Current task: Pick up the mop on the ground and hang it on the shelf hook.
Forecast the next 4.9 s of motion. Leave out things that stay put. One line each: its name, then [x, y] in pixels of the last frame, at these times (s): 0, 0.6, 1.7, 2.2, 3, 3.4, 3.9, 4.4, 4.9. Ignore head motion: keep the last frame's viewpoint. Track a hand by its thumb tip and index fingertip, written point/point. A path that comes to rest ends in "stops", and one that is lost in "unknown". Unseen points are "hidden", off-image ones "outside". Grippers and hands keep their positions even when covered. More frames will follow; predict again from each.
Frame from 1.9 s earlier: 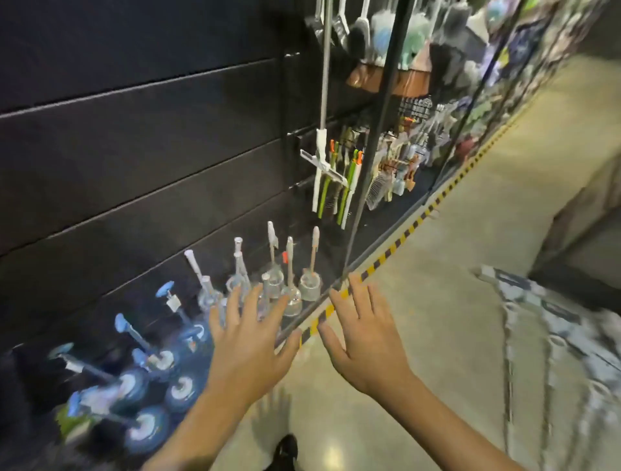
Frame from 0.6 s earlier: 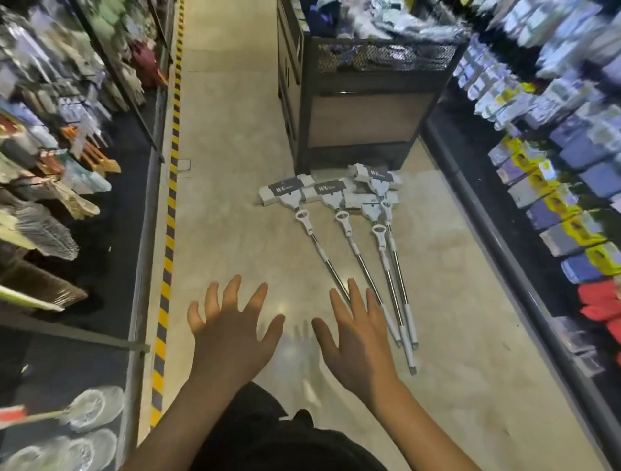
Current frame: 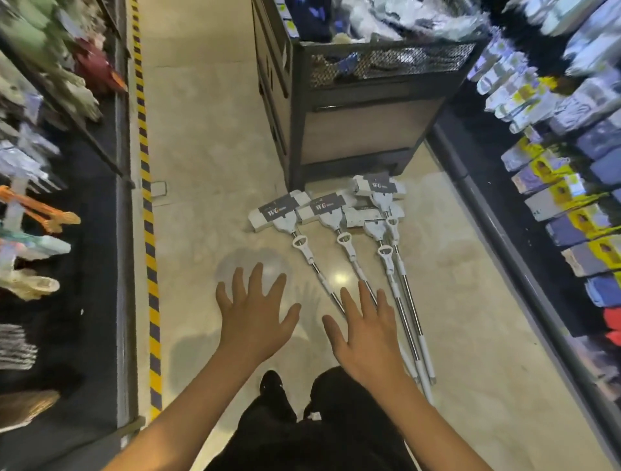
white sponge mop with steel handle: [313, 264] [313, 264] [315, 269] [311, 258] [322, 188] [325, 166] [233, 130] hidden hidden
left hand: [297, 304]/[283, 271] [341, 219]/[328, 214] [317, 249]/[310, 258] [308, 236]/[305, 246] [301, 153]/[305, 165] [309, 118]/[311, 130] outside/[199, 27] unknown
right hand: [328, 315]/[343, 287] [363, 239]/[374, 231] [322, 291]/[327, 283] [318, 271]/[322, 276] [346, 199]/[357, 208] [359, 188]/[365, 193] [294, 181]/[297, 178] unknown

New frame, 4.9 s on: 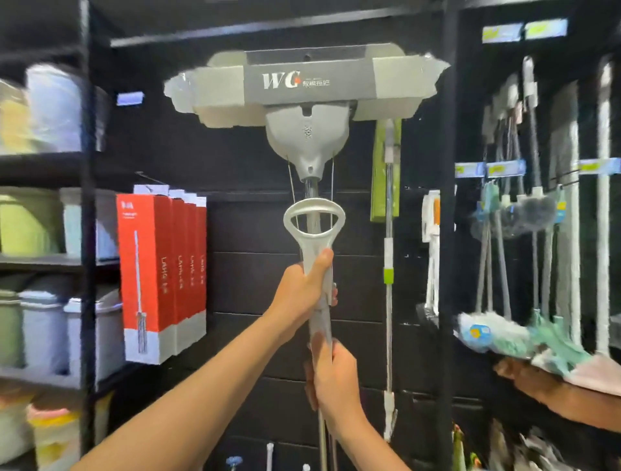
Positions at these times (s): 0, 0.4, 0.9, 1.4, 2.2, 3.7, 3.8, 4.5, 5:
white sponge mop with steel handle: [320, 306] [287, 233] [284, 187] [276, 173] [290, 189] [299, 200] [299, 201] [299, 204] [297, 207]
left hand: [327, 249]/[332, 272] [294, 190]/[298, 213] [290, 150]/[294, 170] [279, 142]/[284, 159] [293, 162]/[298, 173] [304, 180]/[307, 193] [305, 181]/[308, 194] [304, 182]/[306, 193] [302, 187]/[305, 196]
right hand: [316, 333]/[307, 356] [287, 253]/[282, 271] [285, 200]/[282, 212] [277, 181]/[273, 192] [291, 195]/[288, 204] [299, 209]/[295, 217] [300, 209]/[296, 218] [298, 211]/[295, 218] [296, 214]/[295, 221]

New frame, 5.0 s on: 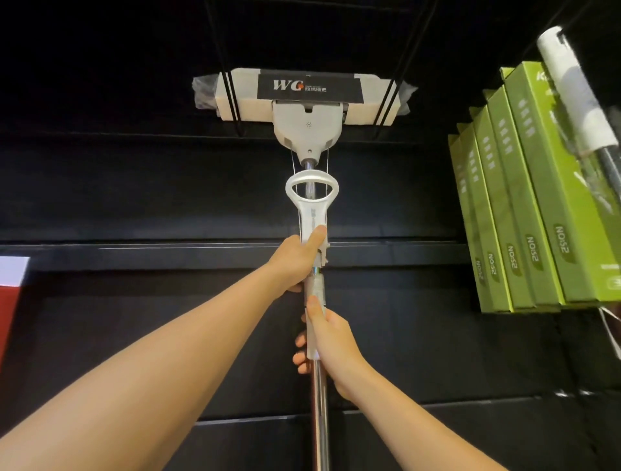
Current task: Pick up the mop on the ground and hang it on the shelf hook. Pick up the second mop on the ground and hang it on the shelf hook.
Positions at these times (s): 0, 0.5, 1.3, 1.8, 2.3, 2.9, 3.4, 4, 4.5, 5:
white sponge mop with steel handle: [314, 277] [296, 306] hidden hidden hidden hidden hidden hidden hidden hidden
left hand: [322, 224]/[325, 250] [317, 387]/[305, 389] unknown
right hand: [307, 297]/[298, 316] [305, 419]/[317, 405] unknown

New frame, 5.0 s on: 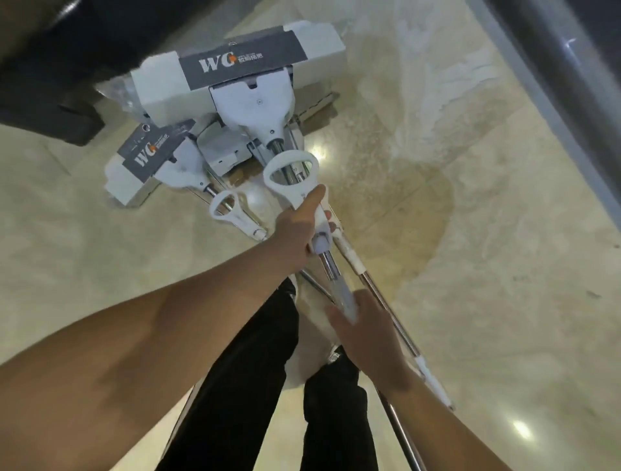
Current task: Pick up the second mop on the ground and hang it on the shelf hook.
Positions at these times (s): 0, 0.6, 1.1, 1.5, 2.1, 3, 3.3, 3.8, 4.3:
white sponge mop with steel handle: [327, 260] outside hidden hidden hidden hidden hidden hidden hidden
right hand: [328, 306]/[344, 306] outside unknown

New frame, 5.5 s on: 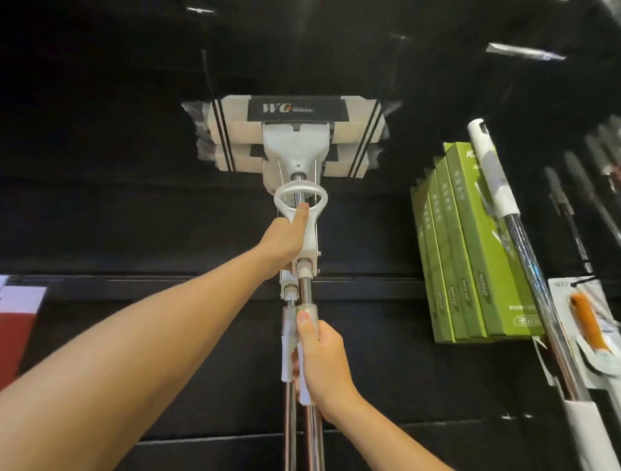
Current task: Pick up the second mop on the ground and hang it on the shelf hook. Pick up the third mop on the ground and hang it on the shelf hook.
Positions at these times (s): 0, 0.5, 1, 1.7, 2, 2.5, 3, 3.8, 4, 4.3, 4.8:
white sponge mop with steel handle: [305, 282] [297, 297] [296, 297] [292, 298] [291, 300] outside stops
left hand: [304, 204]/[310, 233] [298, 220]/[303, 245] [298, 222]/[304, 243] [296, 220]/[298, 242] [299, 233]/[286, 252] outside/[290, 435] unknown
right hand: [301, 311]/[290, 335] [293, 326]/[283, 344] [291, 320]/[282, 344] [285, 321]/[280, 346] [284, 330]/[281, 347] outside/[311, 460] unknown

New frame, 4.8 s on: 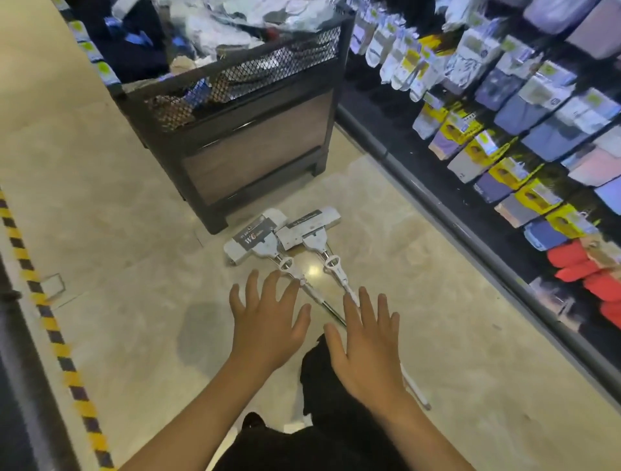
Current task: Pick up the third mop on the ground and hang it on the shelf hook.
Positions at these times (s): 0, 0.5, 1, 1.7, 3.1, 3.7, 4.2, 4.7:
white sponge mop with steel handle: [310, 289] [310, 289] [310, 289] [296, 275] [329, 269] hidden hidden hidden
left hand: [302, 309]/[291, 289] [317, 260]/[307, 255] [303, 278]/[292, 279] [291, 259]/[288, 265] [272, 236]/[274, 237] unknown
right hand: [328, 321]/[345, 293] [330, 271]/[338, 264] [320, 298]/[323, 293] [304, 280]/[308, 290] [336, 282]/[341, 292] unknown

